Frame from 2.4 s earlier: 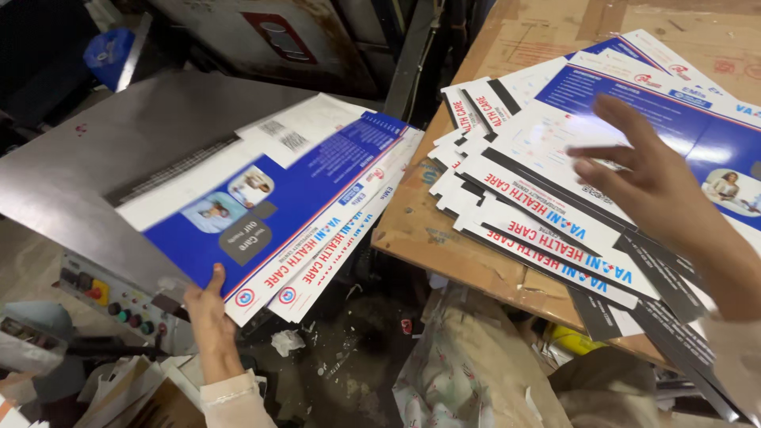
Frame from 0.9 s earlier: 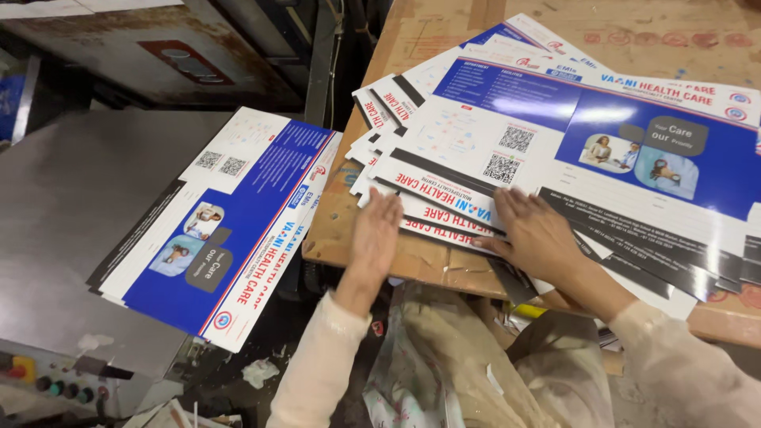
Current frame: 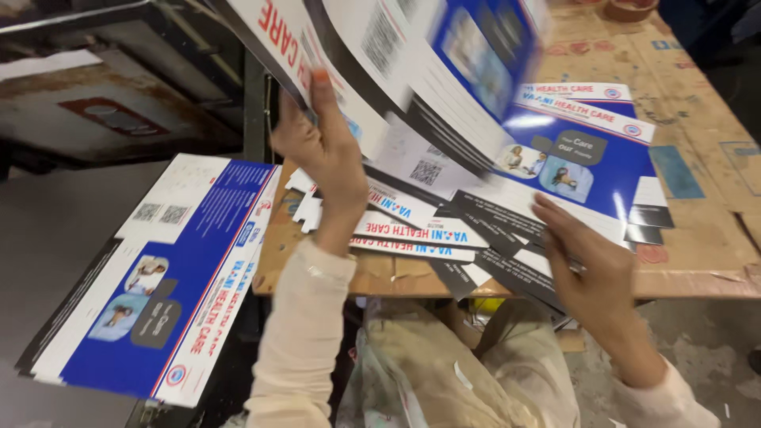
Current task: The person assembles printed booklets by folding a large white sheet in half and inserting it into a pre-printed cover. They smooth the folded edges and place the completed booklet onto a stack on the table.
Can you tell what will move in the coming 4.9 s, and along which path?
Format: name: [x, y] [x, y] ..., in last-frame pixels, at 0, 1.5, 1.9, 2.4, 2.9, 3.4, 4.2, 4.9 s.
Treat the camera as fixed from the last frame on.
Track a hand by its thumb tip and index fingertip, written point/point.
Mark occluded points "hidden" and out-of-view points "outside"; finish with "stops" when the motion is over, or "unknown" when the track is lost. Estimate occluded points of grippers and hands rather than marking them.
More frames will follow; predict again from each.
printed blue and white health care folder: [402, 77] [407, 158] [414, 155] [416, 150] [423, 155] [501, 127] [433, 176] [430, 174]
left hand: [327, 88]/[323, 68] [493, 210]/[492, 185] [485, 228]/[482, 185] [432, 193]/[423, 165] [433, 234]/[423, 187] [459, 226]/[447, 186] [569, 254]/[584, 249] [557, 263]/[584, 255]
right hand: [545, 232]/[536, 204] [519, 226]/[529, 210] [437, 200]/[446, 167] [482, 210]/[499, 170] [517, 237]/[530, 199] [628, 204]/[631, 200] [596, 261]/[605, 252] [597, 261]/[600, 256]

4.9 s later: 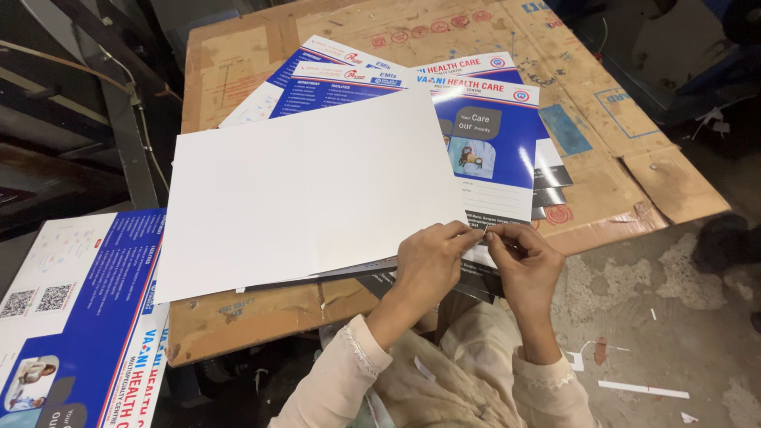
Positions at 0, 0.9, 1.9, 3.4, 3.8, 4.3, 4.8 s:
printed blue and white health care folder: [309, 196] [309, 198] [470, 136] [463, 135] [453, 141] [420, 162] [384, 169]
left hand: [458, 247]/[479, 233] [462, 248]/[482, 233] [366, 283]/[375, 255] [372, 271]/[371, 235] [381, 272]/[388, 251] [432, 295]/[433, 283] [432, 305]/[436, 297]
right hand: [491, 235]/[493, 229] [490, 240]/[502, 227] [425, 251]/[418, 247] [405, 262]/[391, 251] [420, 260]/[418, 259] [446, 297]/[446, 282] [454, 304]/[450, 289]

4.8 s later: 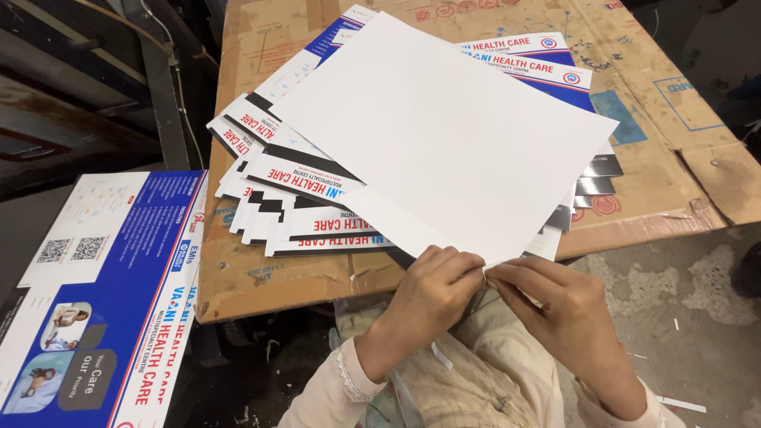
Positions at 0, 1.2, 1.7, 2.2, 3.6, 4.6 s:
printed blue and white health care folder: [438, 140] [434, 144] [431, 142] [333, 188] [345, 161] [345, 165]
left hand: [474, 282]/[480, 274] [474, 294]/[470, 286] [479, 285]/[467, 280] [507, 279]/[502, 258] [475, 227]/[470, 197] [485, 228]/[476, 208]
right hand: [499, 283]/[497, 268] [521, 283]/[522, 272] [525, 308]/[531, 286] [503, 267]/[504, 252] [486, 253]/[496, 252] [484, 266]/[493, 217]

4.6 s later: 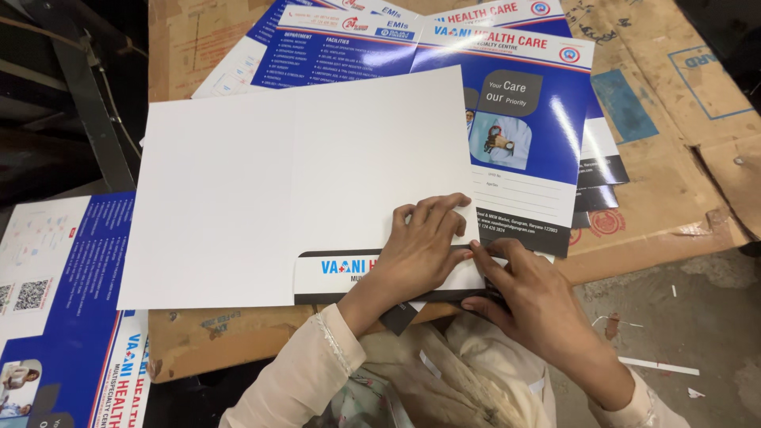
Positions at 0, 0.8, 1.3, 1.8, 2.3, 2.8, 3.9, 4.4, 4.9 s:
printed blue and white health care folder: [300, 196] [301, 193] [293, 193] [297, 193] [301, 200] [308, 198] [304, 199] [312, 206] [300, 203]
left hand: [468, 255]/[457, 231] [458, 246]/[461, 227] [443, 244]/[457, 223] [436, 247]/[456, 219] [432, 252]/[425, 213] [335, 228]/[323, 193] [329, 230]/[313, 199] [346, 241]/[322, 204] [338, 237]/[321, 207]
right hand: [467, 304]/[476, 247] [435, 328]/[467, 259] [427, 327]/[468, 246] [466, 316]/[480, 283] [476, 323]/[480, 288] [271, 375]/[297, 272] [464, 220]/[492, 165] [311, 247]/[335, 186] [393, 238]/[415, 170]

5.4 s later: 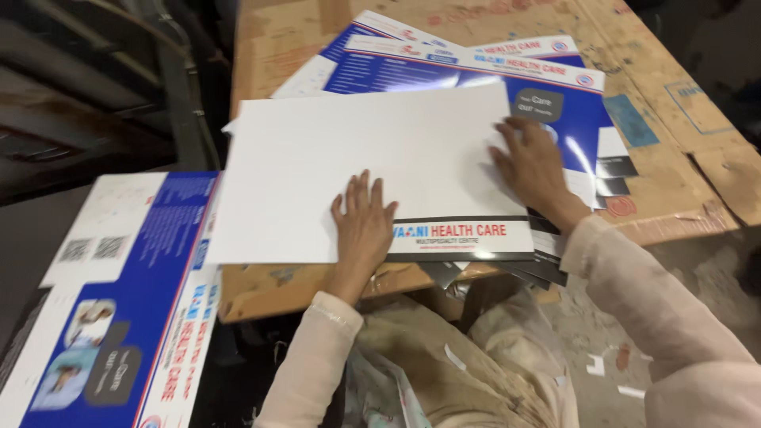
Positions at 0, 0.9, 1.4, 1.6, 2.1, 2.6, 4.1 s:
printed blue and white health care folder: [371, 176] [258, 246] [53, 315] [113, 307] [115, 313] [115, 300] [115, 300]
printed blue and white health care folder: [529, 107] [529, 107] [529, 107] [529, 107] [417, 148] [421, 157] [331, 166]
left hand: [394, 203]/[376, 178] [96, 353]/[36, 313] outside [22, 404]/[14, 402] [55, 400]/outside [262, 251]/[283, 242] [359, 250]/[364, 233]
right hand: [492, 153]/[498, 127] [494, 202]/[484, 156] [425, 150]/[430, 80] [476, 168]/[483, 147] [457, 226]/[457, 205] [369, 255]/[376, 207] [490, 221]/[476, 204]

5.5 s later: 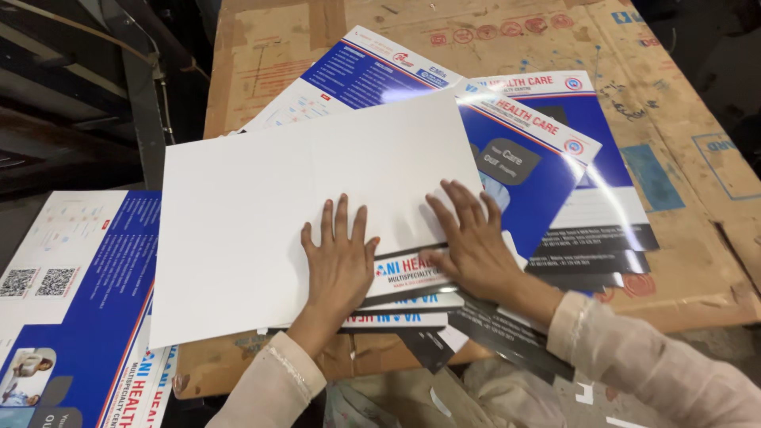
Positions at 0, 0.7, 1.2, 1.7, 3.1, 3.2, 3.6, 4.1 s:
printed blue and white health care folder: [319, 220] [402, 184] [531, 174] [534, 175] [537, 181] [538, 182] [539, 188] [533, 183]
left hand: [372, 240]/[359, 209] [315, 238]/[327, 219] [413, 325]/[411, 289] [430, 300]/[430, 293] [424, 304]/[423, 281] [427, 303]/[428, 288] [423, 286]/[426, 275] [424, 296]/[430, 285]
right hand: [420, 254]/[431, 197] [526, 301]/[529, 300] [456, 303]/[443, 297] [453, 300]/[451, 294] [452, 288]/[452, 283] [456, 281]/[457, 279] [451, 304]/[449, 293] [439, 302]/[438, 296]

